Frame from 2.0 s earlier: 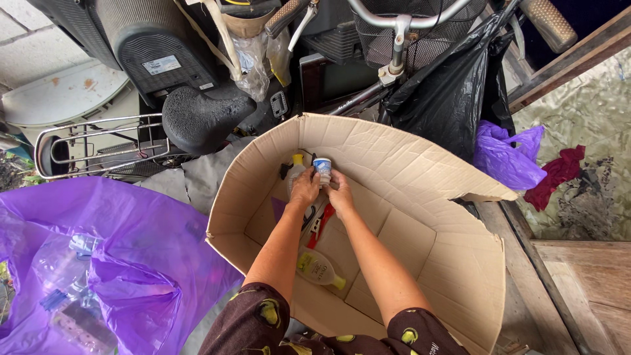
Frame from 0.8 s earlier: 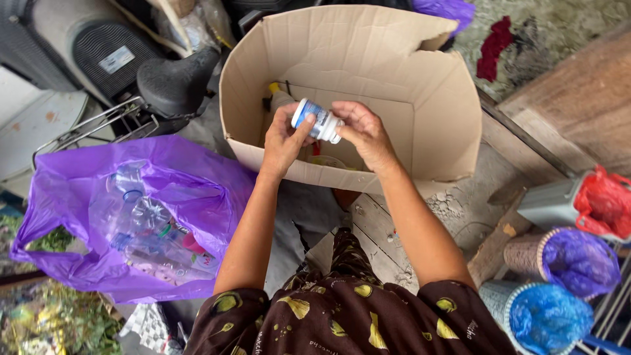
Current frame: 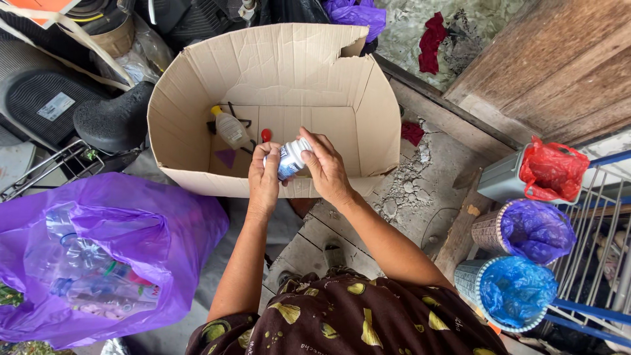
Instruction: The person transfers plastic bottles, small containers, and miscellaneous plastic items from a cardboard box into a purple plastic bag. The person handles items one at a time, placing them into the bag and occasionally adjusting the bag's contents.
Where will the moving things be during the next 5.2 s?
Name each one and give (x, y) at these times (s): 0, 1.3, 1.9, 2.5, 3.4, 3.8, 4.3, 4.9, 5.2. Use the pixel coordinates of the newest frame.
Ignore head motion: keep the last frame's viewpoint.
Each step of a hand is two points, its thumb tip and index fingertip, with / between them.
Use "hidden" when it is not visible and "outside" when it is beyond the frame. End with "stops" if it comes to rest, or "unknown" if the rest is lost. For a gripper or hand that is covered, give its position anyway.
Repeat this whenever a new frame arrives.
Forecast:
small white bottle with blue label: (292, 159) (323, 134) (328, 133) (317, 147) (192, 201) (115, 247) (113, 275) stops
left hand: (273, 149)/(281, 151) (306, 135)/(312, 133) (342, 161)/(303, 118) (343, 164)/(302, 130) (162, 222)/(128, 208) (69, 286)/(46, 285) (84, 282)/(63, 278) (75, 271)/(59, 266) (116, 247)/(103, 240)
right hand: (304, 150)/(301, 127) (328, 117)/(324, 102) (347, 107)/(329, 99) (346, 123)/(315, 119) (179, 194)/(173, 178) (92, 260)/(85, 235) (103, 254)/(87, 240) (124, 238)/(116, 227) (163, 212)/(156, 200)

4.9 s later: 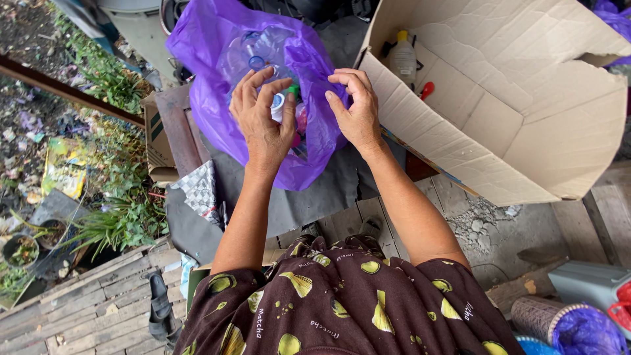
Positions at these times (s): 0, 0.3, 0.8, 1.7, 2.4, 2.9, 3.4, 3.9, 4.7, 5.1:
clear bottle with yellow cap: (401, 58) (401, 58) (401, 58) (401, 58) (401, 60) (426, 29) outside (365, 80) (317, 101) (313, 103)
left hand: (291, 96)/(287, 83) (343, 100)/(341, 86) (446, 66)/(450, 50) (409, 51)/(390, 49) (407, 65)/(392, 63) (425, 47)/(412, 35) (451, 22)/(435, 1) (372, 111)/(356, 85) (310, 118)/(313, 114) (292, 107)/(306, 110)
right hand: (328, 95)/(332, 79) (381, 94)/(388, 79) (493, 61)/(502, 50) (453, 53)/(455, 48) (417, 68)/(421, 56) (441, 51)/(449, 29) (472, 20)/outside (414, 59)/(411, 22) (354, 58)/(344, 49) (352, 57)/(343, 48)

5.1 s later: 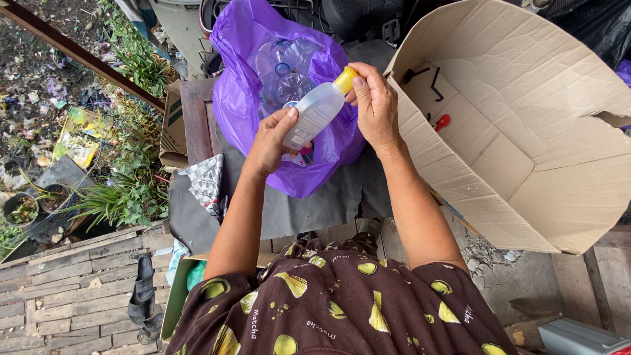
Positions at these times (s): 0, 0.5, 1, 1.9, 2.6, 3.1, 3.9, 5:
clear bottle with yellow cap: (317, 110) (311, 114) (322, 118) (337, 100) (303, 78) (272, 91) hidden hidden
left hand: (294, 109)/(309, 115) (284, 108)/(305, 119) (293, 108)/(314, 123) (305, 105)/(325, 111) (275, 120)/(246, 109) (244, 126)/(243, 124) (249, 113)/(250, 112) (259, 112)/(234, 95)
right hand: (356, 75)/(349, 66) (351, 71)/(341, 69) (371, 62)/(357, 72) (360, 66)/(359, 47) (334, 68)/(341, 46) (286, 86)/(300, 65) (297, 103)/(303, 94) (335, 91)/(346, 83)

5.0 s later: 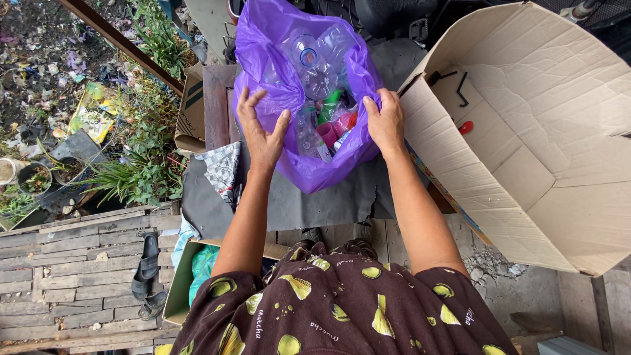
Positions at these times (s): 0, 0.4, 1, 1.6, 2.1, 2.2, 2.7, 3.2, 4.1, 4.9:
large purple plastic bag of bottles: (308, 95) (305, 89) (305, 102) (303, 112) (309, 104) (308, 103) (314, 96) (317, 94) (319, 86) (321, 91)
left hand: (288, 113)/(263, 93) (292, 116)/(272, 94) (294, 121)/(281, 129) (263, 79)/(242, 90) (288, 119)/(228, 114) (291, 123)/(265, 116) (249, 74)/(254, 74) (274, 77)/(249, 68) (243, 77)/(243, 70) (274, 91)/(262, 76)
right hand: (365, 94)/(377, 86) (372, 86)/(374, 89) (374, 64)/(379, 60) (375, 98)/(378, 97) (352, 77)/(385, 42) (354, 71)/(373, 53) (387, 63)/(390, 66) (363, 88)/(402, 57) (395, 64)/(396, 61) (356, 89)/(387, 65)

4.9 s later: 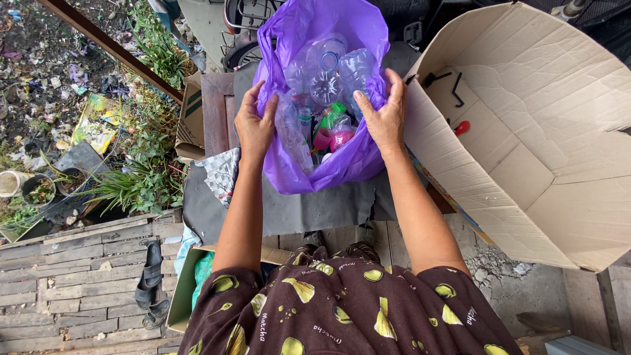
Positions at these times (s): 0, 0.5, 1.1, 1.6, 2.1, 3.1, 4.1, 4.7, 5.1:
left hand: (275, 96)/(263, 81) (279, 108)/(281, 109) (273, 80)/(278, 80) (294, 105)/(279, 80) (294, 98)/(268, 73) (341, 98)/(323, 63) (528, 55)/(525, 31) (467, 80)/(457, 73) (454, 87)/(448, 82)
right hand: (356, 92)/(387, 69) (380, 68)/(380, 70) (357, 101)/(371, 76) (349, 100)/(363, 76) (343, 105)/(360, 83) (397, 106)/(410, 87) (546, 89)/(557, 77) (486, 93)/(493, 84) (471, 101)/(476, 95)

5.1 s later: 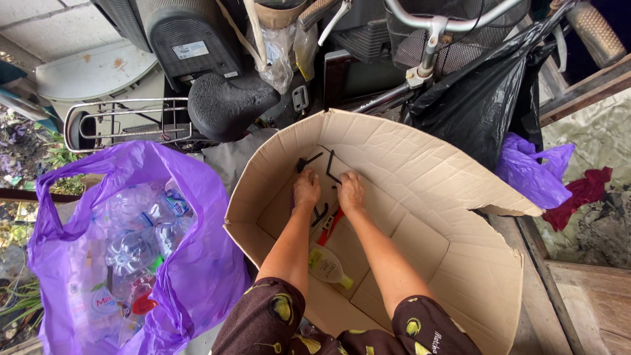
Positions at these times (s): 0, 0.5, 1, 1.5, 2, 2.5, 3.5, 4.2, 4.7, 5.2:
thin black zigzag plastic piece: (329, 171) (327, 174) (323, 178) (243, 236) (114, 297) outside hidden hidden hidden hidden
left hand: (316, 175)/(312, 170) (322, 176)/(317, 170) (319, 166)/(309, 154) (226, 226)/(209, 207) (81, 307)/(56, 293) (87, 296)/(72, 284) (284, 207)/(282, 194) (299, 181)/(288, 173) (299, 190)/(293, 174) (299, 195)/(294, 179)
right hand: (338, 184)/(340, 177) (340, 184)/(341, 181) (342, 189)/(342, 186) (272, 243)/(273, 238) (152, 283)/(155, 276) (149, 285)/(154, 277) (318, 204)/(321, 200) (327, 173)/(330, 164) (325, 177)/(315, 160) (321, 177)/(309, 158)

